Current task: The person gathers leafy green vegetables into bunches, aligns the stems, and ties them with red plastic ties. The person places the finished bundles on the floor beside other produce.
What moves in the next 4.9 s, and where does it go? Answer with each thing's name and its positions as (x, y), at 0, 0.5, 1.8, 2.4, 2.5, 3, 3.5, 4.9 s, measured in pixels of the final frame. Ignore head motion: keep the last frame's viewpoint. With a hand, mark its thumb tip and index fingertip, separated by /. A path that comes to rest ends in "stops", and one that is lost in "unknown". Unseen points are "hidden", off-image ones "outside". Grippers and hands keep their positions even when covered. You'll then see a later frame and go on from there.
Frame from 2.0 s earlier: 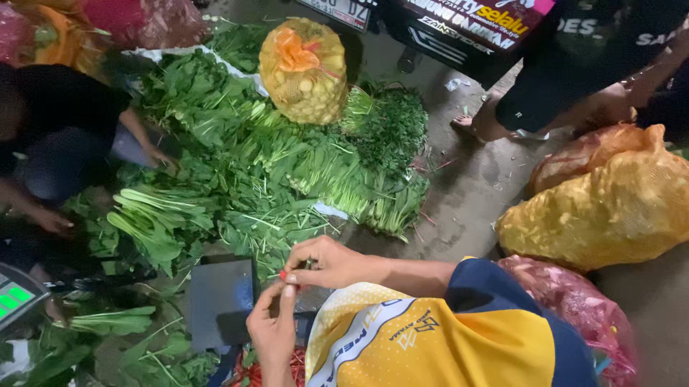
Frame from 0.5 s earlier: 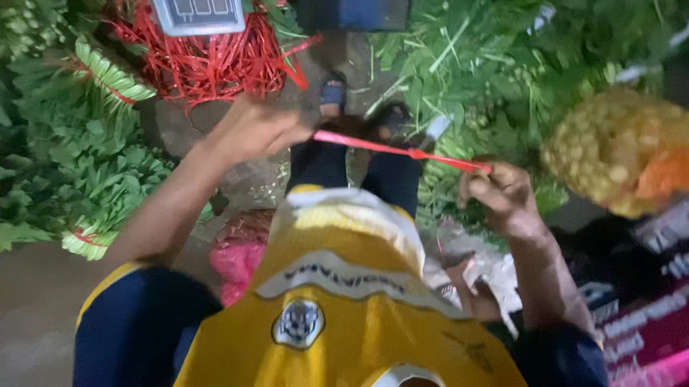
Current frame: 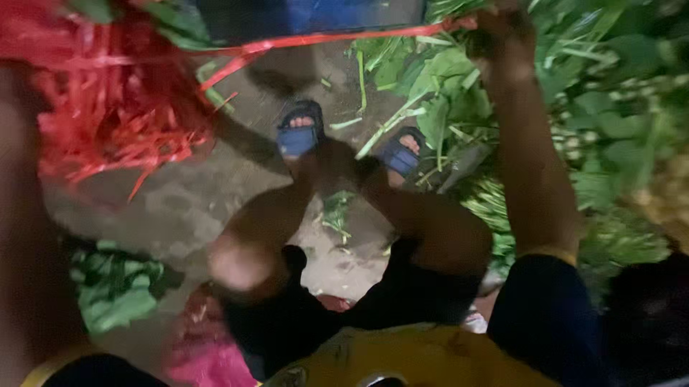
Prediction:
red plastic tie: (282, 43) (314, 16) (334, 43) stops
right hand: (493, 12)/(490, 13) (492, 27)/(497, 11) (414, 200)/(429, 189) (416, 246)/(427, 241) (405, 253)/(414, 248) (417, 276)/(425, 273) (413, 248)/(435, 250) (413, 265)/(418, 268)

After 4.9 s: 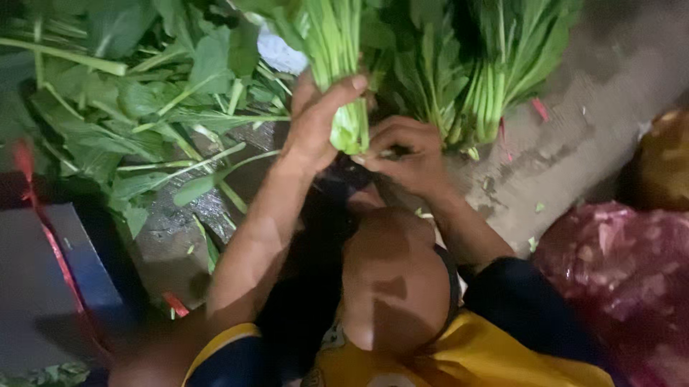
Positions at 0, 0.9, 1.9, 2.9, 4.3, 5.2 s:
bunch of leafy greens: (336, 54) (290, 74) (316, 73) (308, 33) (201, 70) (210, 86)
left hand: (362, 83)/(357, 57) (347, 114)/(340, 76) (342, 95)/(318, 82) (356, 104)/(329, 63) (219, 85)/(232, 60) (238, 110)/(251, 79)
right hand: (363, 162)/(371, 153) (518, 126)/(539, 104) (432, 90)/(444, 61) (336, 94)/(344, 81) (454, 56)/(475, 32) (368, 69)/(377, 33)

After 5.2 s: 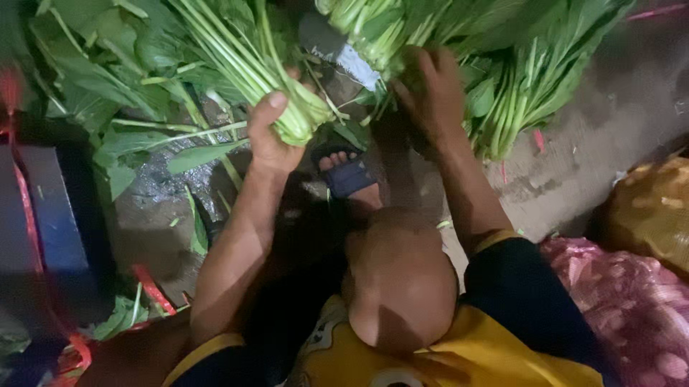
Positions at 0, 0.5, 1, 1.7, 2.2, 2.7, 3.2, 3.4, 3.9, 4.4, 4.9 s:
bunch of leafy greens: (248, 65) (226, 56) (217, 55) (193, 96) (211, 102) (221, 94) (221, 91) (218, 97) (220, 97) (228, 95) (233, 83)
left hand: (273, 95)/(288, 66) (255, 90)/(278, 61) (239, 100)/(268, 50) (206, 147)/(209, 70) (233, 146)/(248, 111) (239, 144)/(258, 114) (235, 131)/(261, 106) (225, 136)/(256, 107) (230, 137)/(254, 111) (234, 132)/(259, 108) (238, 119)/(264, 100)
right hand: (398, 81)/(416, 49) (381, 19)/outside outside outside (358, 45)/(367, 4) (287, 107)/(277, 96) (274, 112)/(261, 93) (272, 123)/(264, 107) (281, 130)/(253, 105) (278, 146)/(269, 113) (300, 129)/(295, 112)

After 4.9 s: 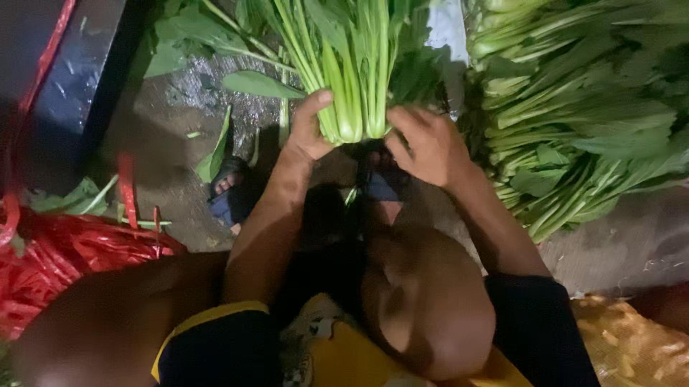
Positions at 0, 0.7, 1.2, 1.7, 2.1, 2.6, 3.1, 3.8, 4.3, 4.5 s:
red plastic tie: (32, 91) (32, 91) (32, 91) (32, 91) (32, 91) (32, 91) (32, 91) (32, 91) outside outside
bunch of leafy greens: (344, 59) (345, 49) outside outside outside outside outside outside outside outside
left hand: (325, 93)/(354, 87) (340, 83)/(355, 74) (325, 8)/outside outside (54, 83)/outside (53, 80)/outside (26, 90)/outside (23, 110)/outside (42, 167)/(32, 150) (46, 171)/(36, 156)
right hand: (385, 138)/(390, 121) (393, 160)/(384, 131) outside outside (65, 38)/outside (25, 41)/(5, 11) outside (55, 40)/(37, 12) outside outside

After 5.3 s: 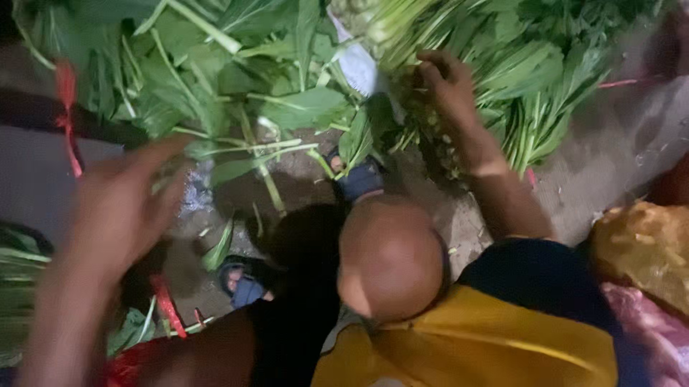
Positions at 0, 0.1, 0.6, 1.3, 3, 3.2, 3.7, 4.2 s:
bunch of leafy greens: hidden hidden (419, 22) (461, 46) (275, 102) (288, 89) (255, 100) (280, 117)
left hand: (185, 182)/(185, 155) (274, 115)/(279, 93) (367, 63)/(350, 40) (421, 73)/(412, 53) (334, 121)/(334, 104) (322, 115)/(331, 99) (293, 98)/(303, 98) (332, 119)/(328, 113)
right hand: (410, 70)/(403, 68) (408, 49)/(398, 50) (419, 22)/(400, 29) (463, 71)/(449, 72) outside (368, 135)/(343, 120) (379, 123)/(367, 87) (354, 126)/(359, 109)

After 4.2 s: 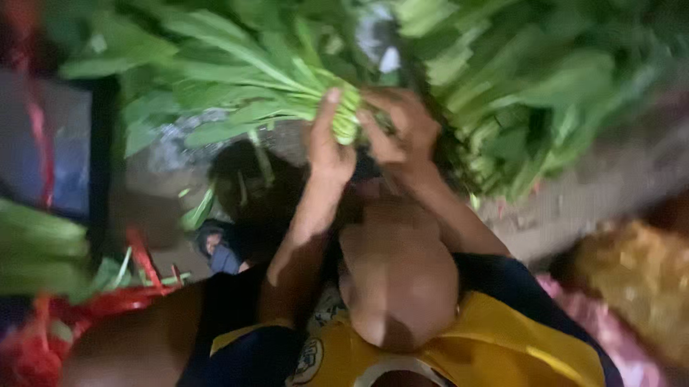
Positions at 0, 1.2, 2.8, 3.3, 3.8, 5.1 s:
bunch of leafy greens: (274, 84) (267, 63) (280, 51) (283, 48) (278, 55) (280, 63)
left hand: (336, 95)/(333, 84) (286, 90)/(299, 81) (321, 88)/(327, 66) (303, 97)/(322, 76) (298, 94)/(320, 64) (277, 107)/(311, 77)
right hand: (359, 110)/(369, 91) (407, 48)/(406, 31) (342, 70)/(358, 48) (405, 38)/outside (511, 59)/(590, 14) (374, 82)/(367, 70)

